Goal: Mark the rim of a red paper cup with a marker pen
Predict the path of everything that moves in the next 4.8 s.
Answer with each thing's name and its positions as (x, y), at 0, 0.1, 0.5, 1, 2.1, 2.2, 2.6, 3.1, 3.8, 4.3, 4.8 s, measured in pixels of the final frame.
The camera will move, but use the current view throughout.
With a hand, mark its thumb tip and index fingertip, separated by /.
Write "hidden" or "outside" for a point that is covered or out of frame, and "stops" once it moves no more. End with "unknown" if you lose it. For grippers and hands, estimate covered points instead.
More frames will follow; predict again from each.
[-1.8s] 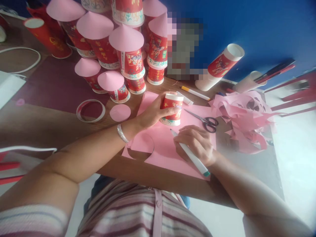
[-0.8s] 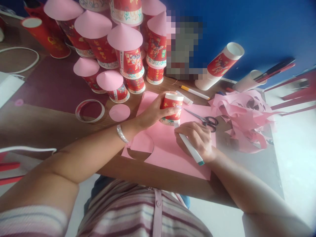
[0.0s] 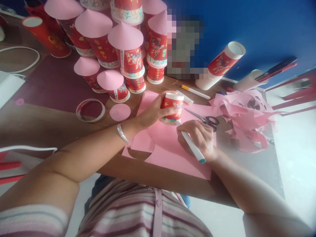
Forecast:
white marker pen with green end: (192, 144) (192, 144) (194, 146) (191, 144) (191, 149) (191, 149) (190, 149) (185, 149) (192, 145) stops
right hand: (181, 127)/(177, 132) (182, 127)/(177, 133) (183, 129)/(177, 134) (181, 129)/(176, 131) (179, 133)/(175, 138) (180, 133)/(176, 138) (179, 134)/(174, 138) (175, 136)/(171, 141) (180, 130)/(176, 133) stops

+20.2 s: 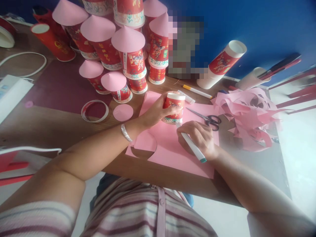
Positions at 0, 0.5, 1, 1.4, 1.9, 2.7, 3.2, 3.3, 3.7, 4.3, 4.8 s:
red patterned paper cup: (174, 108) (175, 108) (173, 107) (173, 105) (175, 105) (180, 101) stops
white marker pen with green end: (192, 144) (196, 139) (202, 135) (198, 128) (194, 125) (201, 121) (198, 122) (202, 121) (208, 137) (210, 129) (213, 125)
left hand: (184, 107)/(180, 97) (183, 109)/(180, 96) (183, 108)/(179, 100) (178, 101)/(177, 97) (179, 101)/(183, 101) (184, 121)/(190, 102) (184, 122)/(189, 103) (184, 121)/(189, 102) (184, 122)/(185, 102) (190, 126)/(189, 99) unknown
right hand: (181, 129)/(177, 134) (183, 129)/(179, 133) (183, 130)/(182, 134) (184, 122)/(182, 122) (184, 118)/(182, 121) (186, 116)/(185, 115) (186, 117)/(184, 116) (187, 118)/(187, 112) (195, 132)/(188, 114) (192, 121)/(192, 116) (198, 118)/(193, 112)

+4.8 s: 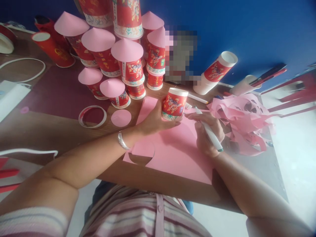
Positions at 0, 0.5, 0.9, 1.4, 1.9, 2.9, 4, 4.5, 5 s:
white marker pen with green end: (209, 130) (205, 125) (210, 122) (203, 142) stops
right hand: (195, 124)/(190, 118) (196, 126)/(195, 104) (201, 119)/(197, 110) (187, 129)/(185, 131) (186, 126)/(185, 131) (188, 128)/(183, 130) (185, 132)/(183, 132) stops

